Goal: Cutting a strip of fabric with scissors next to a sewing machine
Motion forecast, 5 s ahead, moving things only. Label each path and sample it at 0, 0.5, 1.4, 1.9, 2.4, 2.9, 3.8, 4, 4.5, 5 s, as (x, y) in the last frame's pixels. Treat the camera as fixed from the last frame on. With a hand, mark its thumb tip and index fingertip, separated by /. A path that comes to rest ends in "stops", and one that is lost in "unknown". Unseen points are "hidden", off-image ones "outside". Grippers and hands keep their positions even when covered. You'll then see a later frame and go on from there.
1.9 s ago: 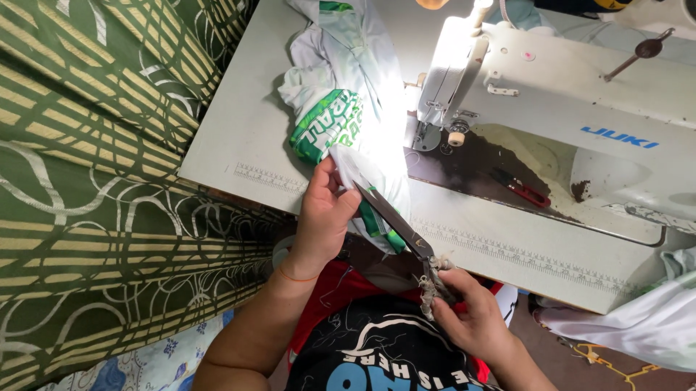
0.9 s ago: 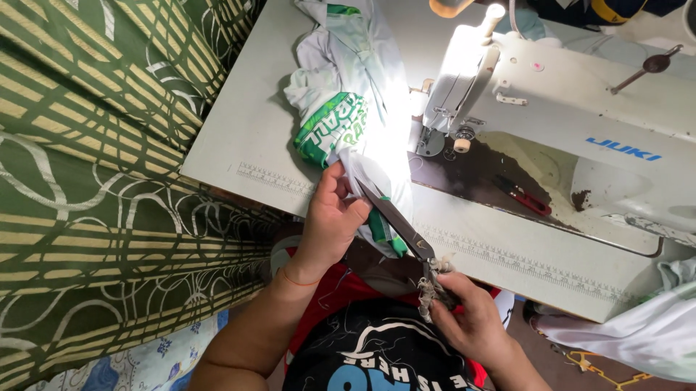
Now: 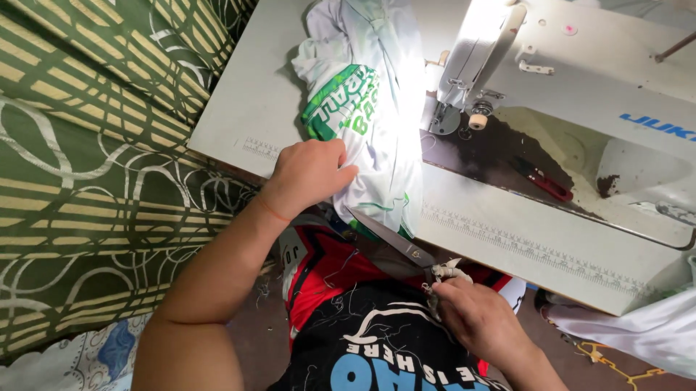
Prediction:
large scissors with cloth-wrapped handles: (413, 253) (433, 241) (429, 252) (429, 242) (427, 236) (429, 236) (426, 228) stops
left hand: (353, 166)/(331, 168) (322, 134)/(338, 112) (359, 181)/(345, 124) (365, 189)/(348, 130) (366, 189)/(347, 128) (369, 185)/(353, 125) (367, 175)/(355, 127) (370, 175)/(355, 126) (380, 187)/(371, 138) (380, 185)/(369, 136)
right hand: (448, 303)/(436, 288) (456, 299)/(454, 279) (450, 316)/(458, 287) (447, 304)/(457, 276) (444, 297)/(454, 269) (448, 296)/(449, 272) (442, 288)/(448, 263) (442, 289)/(444, 265) (442, 290)/(449, 264) (441, 288)/(441, 270)

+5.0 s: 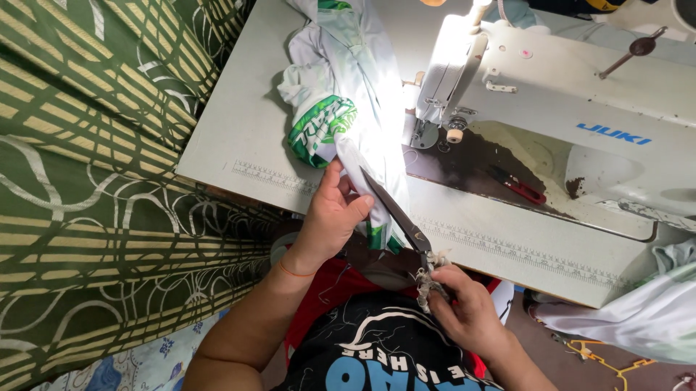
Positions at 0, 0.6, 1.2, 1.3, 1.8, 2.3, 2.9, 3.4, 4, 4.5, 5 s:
large scissors with cloth-wrapped handles: (416, 238) (418, 242) (414, 235) (414, 234) (413, 232) (416, 235) (408, 263) (412, 247) (418, 254) (417, 259) (414, 252)
white and green printed jersey: (352, 112) (351, 112) (351, 113) (351, 114) (351, 115) (353, 115) (357, 116) (363, 123) (343, 123) (347, 126) (347, 128)
left hand: (370, 198)/(357, 152) (347, 165)/(353, 153) (356, 186)/(351, 155) (358, 187)/(353, 156) (359, 188)/(351, 155) (363, 190)/(355, 157) (353, 171)/(334, 151) (315, 106)/(316, 110) (260, 123)/(292, 117) (316, 189)/(318, 189) (316, 189)/(322, 183)
right hand: (434, 293)/(434, 275) (435, 296)/(432, 281) (433, 292)/(439, 266) (432, 291)/(439, 265) (430, 291)/(438, 262) (432, 293)/(435, 270) (434, 311)/(428, 297) (433, 298)/(429, 280) (448, 310)/(443, 288) (448, 309)/(440, 289) (444, 302)/(439, 282)

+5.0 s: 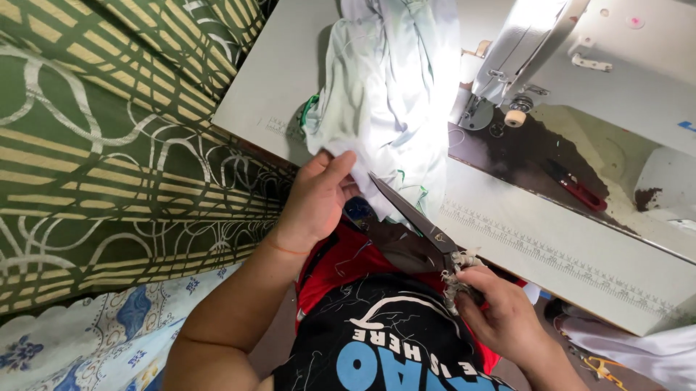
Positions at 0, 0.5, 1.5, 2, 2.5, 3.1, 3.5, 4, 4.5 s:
large scissors with cloth-wrapped handles: (440, 240) (430, 222) (426, 210) (423, 208) (428, 214) (428, 217) (428, 215) (429, 214) (426, 207)
white and green printed jersey: (390, 96) (392, 93) (382, 83) stops
left hand: (347, 158)/(355, 153) (359, 156)/(360, 129) (353, 153)/(356, 123) (354, 153)/(357, 121) (358, 151)/(363, 120) (351, 144)/(354, 128) (353, 146)/(359, 126) (354, 148)/(359, 127) (358, 155)/(364, 128)
right hand: (463, 297)/(461, 275) (452, 284)/(463, 253) (444, 272)/(454, 241) (441, 270)/(449, 238) (446, 274)/(448, 252) (448, 276)/(456, 250) (451, 279)/(458, 248) (450, 277)/(458, 245) (444, 267)/(450, 239)

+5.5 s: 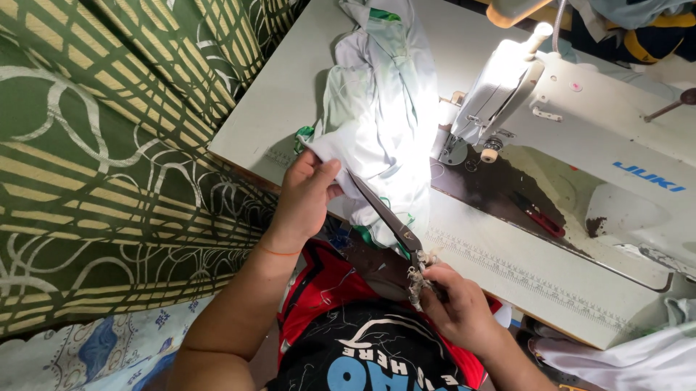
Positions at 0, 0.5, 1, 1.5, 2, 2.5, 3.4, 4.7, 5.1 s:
left hand: (337, 163)/(342, 145) (349, 178)/(352, 155) (351, 181)/(357, 160) (352, 180)/(359, 164) (357, 190)/(367, 164) (332, 161)/(348, 166) (335, 170)/(342, 150) (306, 158)/(323, 168) (304, 155)/(307, 148)
right hand: (427, 292)/(425, 273) (428, 285)/(433, 262) (425, 280)/(429, 257) (425, 281)/(426, 262) (431, 284)/(432, 261) (425, 282)/(425, 267) (424, 280)/(426, 258) (423, 292)/(421, 284) (420, 285)/(418, 278)

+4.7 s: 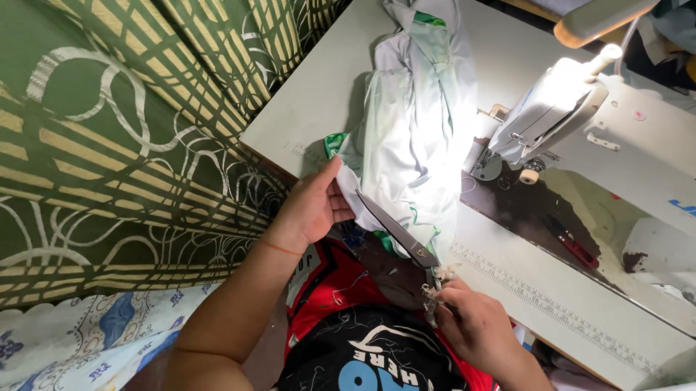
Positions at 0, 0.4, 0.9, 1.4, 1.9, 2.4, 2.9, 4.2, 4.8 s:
large scissors with cloth-wrapped handles: (419, 252) (420, 247) (423, 241) (416, 241) (415, 238) (412, 234) (409, 226) (417, 243) (414, 238)
left hand: (336, 160)/(351, 171) (336, 157)/(339, 150) (347, 163)/(341, 138) (342, 164)/(334, 136) (340, 163)/(332, 135) (343, 168)/(337, 138) (347, 172)/(339, 141) (339, 165)/(343, 161) (344, 169)/(343, 158)
right hand: (441, 308)/(440, 300) (439, 302)/(438, 294) (442, 298)/(446, 279) (437, 298)/(441, 278) (435, 294)/(437, 275) (431, 290)/(435, 271) (424, 283)/(428, 264) (438, 300)/(439, 283) (433, 293)/(437, 275)

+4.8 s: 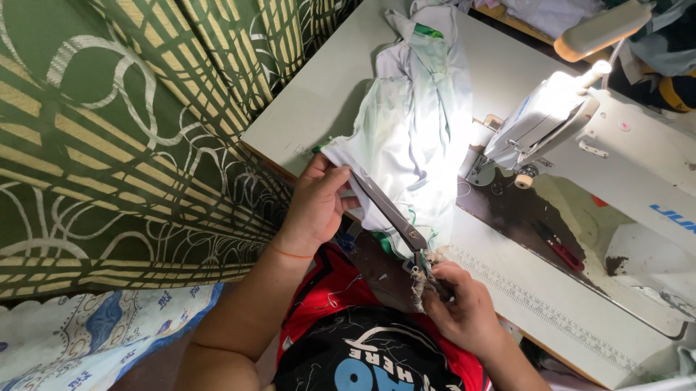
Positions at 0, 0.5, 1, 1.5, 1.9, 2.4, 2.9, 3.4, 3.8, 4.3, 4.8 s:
large scissors with cloth-wrapped handles: (413, 238) (414, 230) (414, 230) (414, 235) (416, 235) (415, 232) (413, 235) (415, 231) (414, 232) (462, 224) (482, 236)
white and green printed jersey: (411, 130) (413, 127) (412, 127) (412, 128) (414, 128) (415, 128) (412, 128) (413, 126) (413, 127) (414, 128) (426, 138)
left hand: (347, 169)/(347, 158) (349, 170)/(349, 156) (351, 171)/(348, 158) (353, 174)/(351, 161) (361, 181)/(360, 166) (362, 185)/(362, 169) (350, 170)/(355, 171) (355, 178)/(355, 171) (356, 179)/(356, 167) (360, 179)/(355, 157) (380, 126)/(364, 79)
right hand: (431, 292)/(436, 274) (429, 284)/(435, 267) (429, 283)/(436, 268) (431, 287)/(432, 276) (435, 291)/(439, 272) (435, 287)/(438, 271) (432, 287)/(434, 274) (431, 285)/(438, 268) (429, 283)/(430, 277) (467, 288)/(478, 272) (487, 298)/(499, 281)

